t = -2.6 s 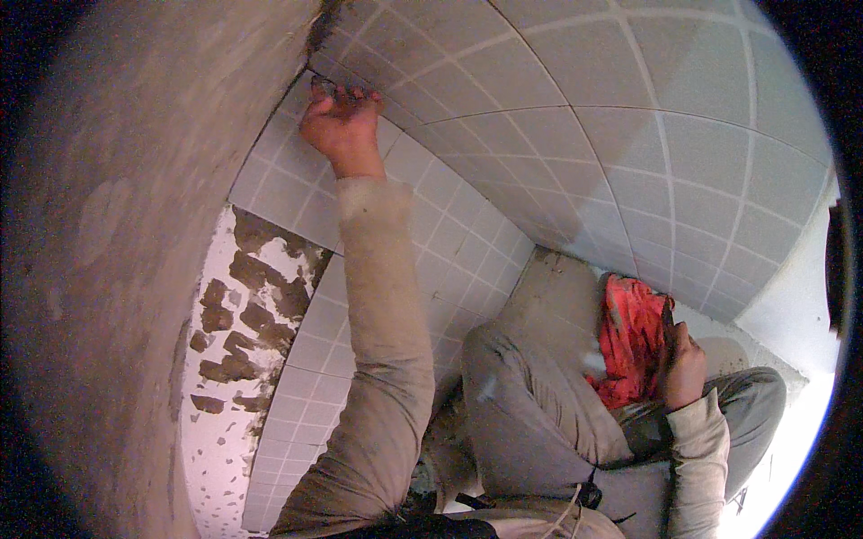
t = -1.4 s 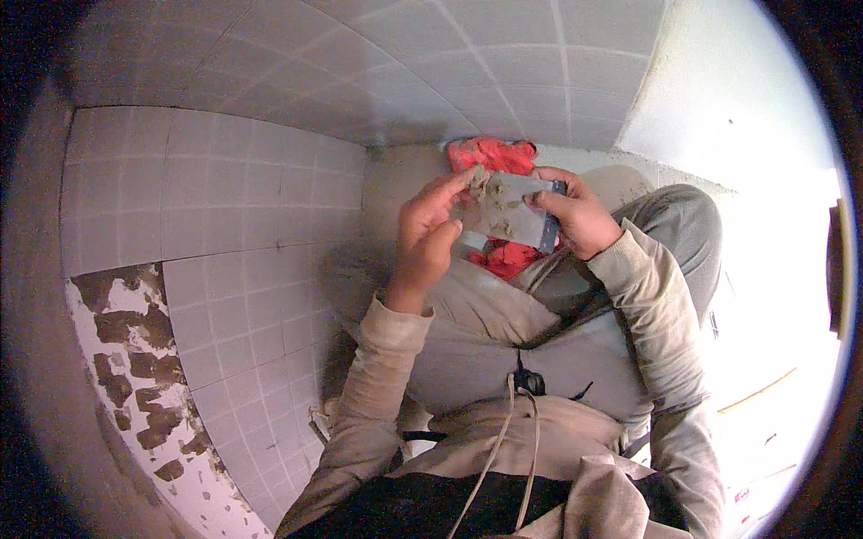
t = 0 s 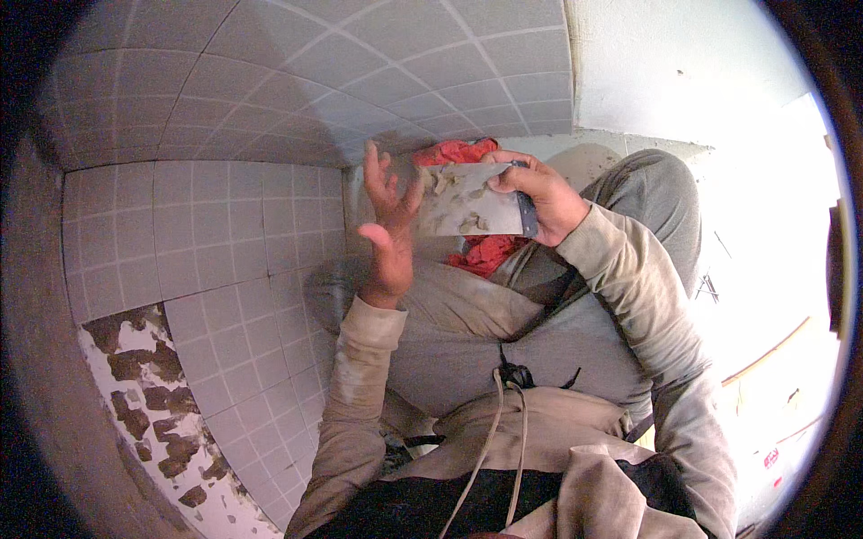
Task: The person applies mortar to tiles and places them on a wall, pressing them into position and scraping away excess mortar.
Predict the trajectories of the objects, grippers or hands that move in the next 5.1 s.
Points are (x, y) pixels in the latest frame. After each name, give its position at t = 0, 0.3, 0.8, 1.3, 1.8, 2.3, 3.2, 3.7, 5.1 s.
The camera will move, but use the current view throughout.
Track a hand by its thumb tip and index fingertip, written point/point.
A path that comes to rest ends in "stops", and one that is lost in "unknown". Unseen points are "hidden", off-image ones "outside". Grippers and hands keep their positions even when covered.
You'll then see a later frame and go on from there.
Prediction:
metal scraper with dark blue grip: (475, 199) (478, 194) (483, 182) (462, 206) (464, 203) (471, 199) (460, 190) (460, 184) (503, 191)
left hand: (371, 238)/(418, 165) (373, 254)/(420, 177) (334, 243)/(399, 178) (328, 209)/(409, 173) (329, 219)/(402, 168) (407, 245)/(402, 169) (380, 223)/(418, 174) (390, 221)/(414, 177) (312, 225)/(361, 186)
right hand: (495, 180)/(481, 166) (499, 176)/(483, 162) (503, 164)/(489, 156) (478, 192)/(476, 182) (479, 190)/(480, 183) (492, 187)/(487, 178) (476, 193)/(483, 186) (477, 189)/(485, 184) (509, 197)/(509, 179)

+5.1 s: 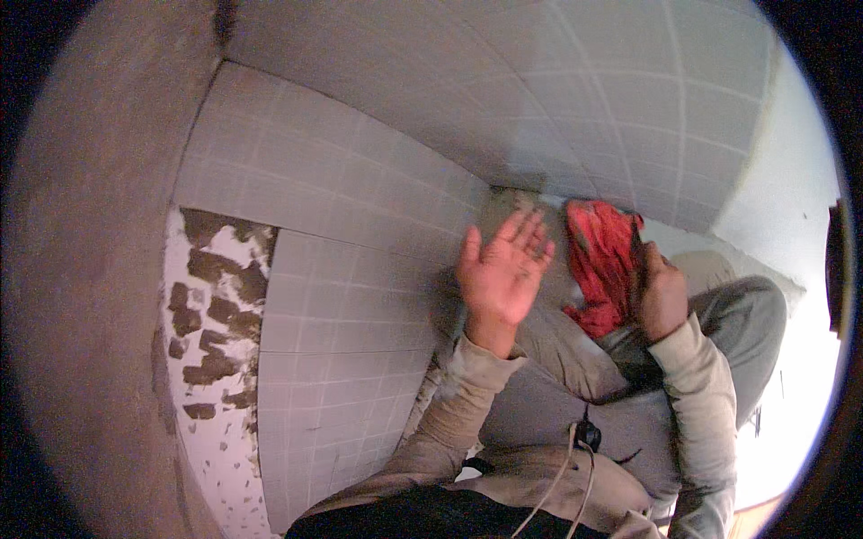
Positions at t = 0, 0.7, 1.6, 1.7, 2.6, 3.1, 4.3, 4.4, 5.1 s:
metal scraper with dark blue grip: (636, 259) (634, 247) (635, 243) (630, 245) (626, 244) (624, 244) (619, 240) (624, 239) (632, 236)
left hand: (469, 224)/(523, 208) (241, 83)/(243, 75) (243, 59)/(247, 53) (233, 64)/(239, 59) (256, 53)/(244, 44) (261, 80)/(245, 66) (262, 30)/(247, 24) (267, 26)/(251, 20) (275, 61)/(264, 52)
right hand: (639, 266)/(644, 251) (640, 266)/(645, 256) (639, 262)/(642, 233) (633, 264)/(636, 235) (633, 263)/(636, 247) (631, 262)/(634, 251) (633, 256)/(635, 243) (635, 257)/(637, 243) (639, 256)/(645, 238)

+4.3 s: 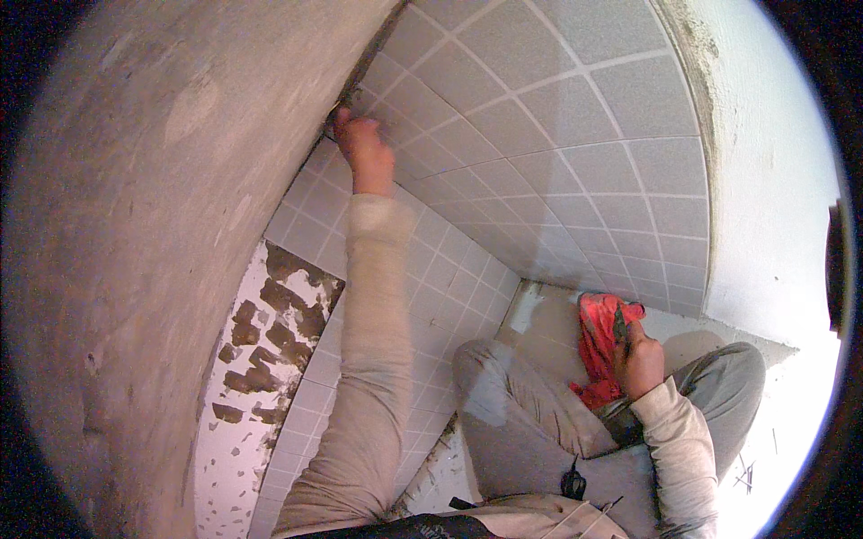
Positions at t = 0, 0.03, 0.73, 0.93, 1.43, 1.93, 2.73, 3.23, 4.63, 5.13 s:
metal scraper with dark blue grip: (619, 329) (623, 328) (629, 325) (615, 328) (626, 329) (630, 329) (619, 327) (622, 328) (644, 329) (639, 330)
left hand: (367, 115)/(354, 103) (371, 113)/(357, 102) (366, 139)/(356, 127) (345, 139)/(335, 127) (364, 141)/(344, 116) (368, 144)/(358, 129) (386, 86)/(370, 73) (515, 14)/outside (591, 351)/(592, 304) (604, 358)/(597, 314)
right hand: (630, 342)/(632, 331) (631, 342)/(634, 331) (634, 342)/(641, 326) (620, 347)/(626, 333) (630, 344)/(635, 326) (626, 343)/(634, 319) (610, 346)/(614, 313) (620, 341)/(628, 315) (651, 332)/(656, 325) (647, 332)/(652, 323)

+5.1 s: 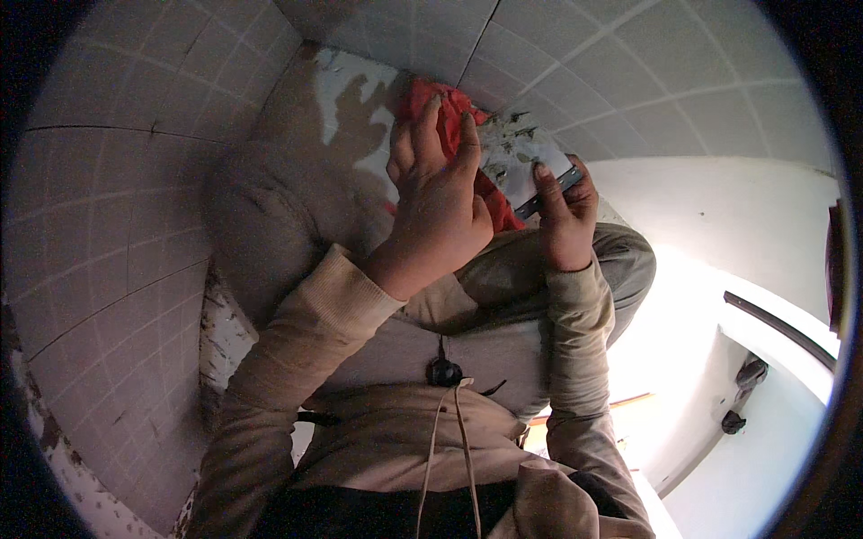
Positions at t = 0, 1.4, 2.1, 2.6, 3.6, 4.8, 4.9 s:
metal scraper with dark blue grip: (523, 162) (539, 149) (525, 203) (517, 199) (520, 190) (534, 174) (535, 171)
left hand: (468, 191)/(471, 120) (492, 179)/(532, 123) (471, 186)/(533, 167) (478, 195)/(514, 161) (478, 190)/(517, 156) (476, 190)/(511, 163) (477, 191)/(509, 166)
right hand: (541, 171)/(543, 159) (554, 162)/(558, 151) (542, 197)/(536, 179) (541, 191)/(536, 179) (540, 189)/(541, 172) (564, 174)/(559, 156) (565, 171)/(561, 152)

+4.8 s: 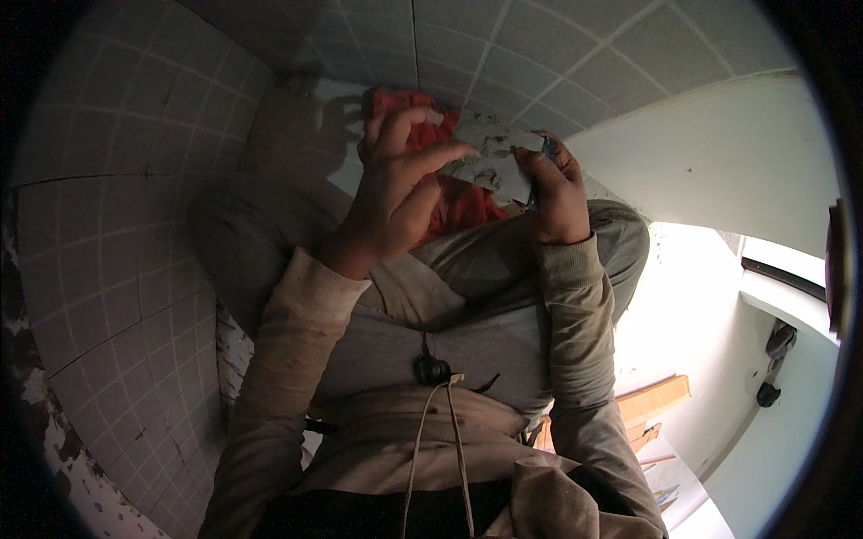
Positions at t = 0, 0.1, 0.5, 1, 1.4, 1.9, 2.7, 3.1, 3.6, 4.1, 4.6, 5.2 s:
metal scraper with dark blue grip: (496, 160) (498, 157) (514, 157) (505, 162) (500, 161) (494, 160) (492, 159) (496, 158) (483, 157) (490, 134) (489, 138) (379, 314)
left hand: (429, 184)/(461, 151) (430, 185)/(460, 155) (338, 130)/(353, 78) unknown
right hand: (525, 154)/(520, 138) (528, 151)/(523, 134) (544, 158)/(532, 140) (539, 163)/(532, 146) (529, 162)/(523, 145) (526, 163)/(521, 144) (525, 158)/(517, 140) (524, 157)/(518, 137) (514, 156)/(506, 135) (511, 153)/(513, 137) (500, 172)/(495, 150) (441, 344)/(426, 288)

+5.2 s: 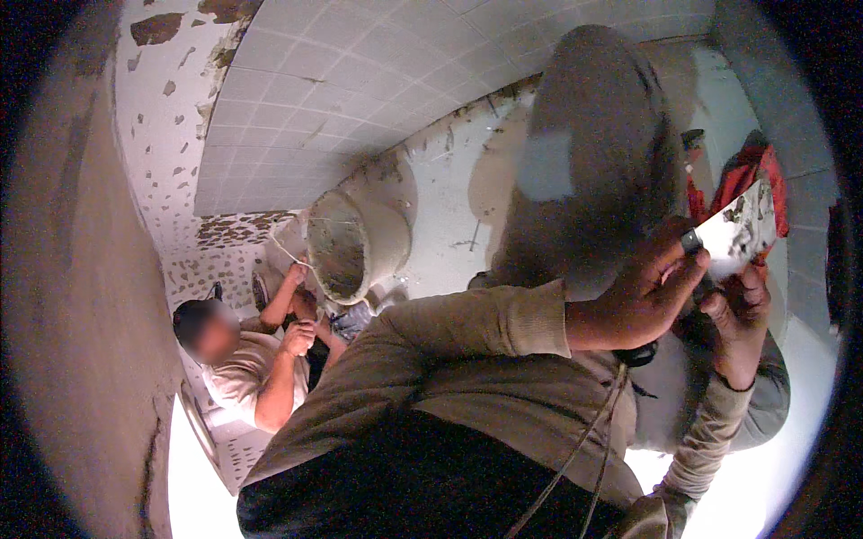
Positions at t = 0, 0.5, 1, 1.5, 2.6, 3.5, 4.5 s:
metal scraper with dark blue grip: (734, 232) (311, 258) (355, 237) hidden (393, 218) (390, 224) (489, 130)
left hand: (699, 268)/(702, 250) (308, 277)/(295, 272) (361, 251)/(349, 235) (374, 242)/(368, 237) (396, 229)/(398, 213) (388, 236)/(387, 226) (420, 163)/(440, 145)
right hand: (709, 303)/(724, 260) (804, 297)/(803, 282) (781, 313)/(786, 299) (782, 306)/(787, 294) (782, 308)/(788, 300) (783, 313)/(788, 308) (722, 275)/(733, 258)

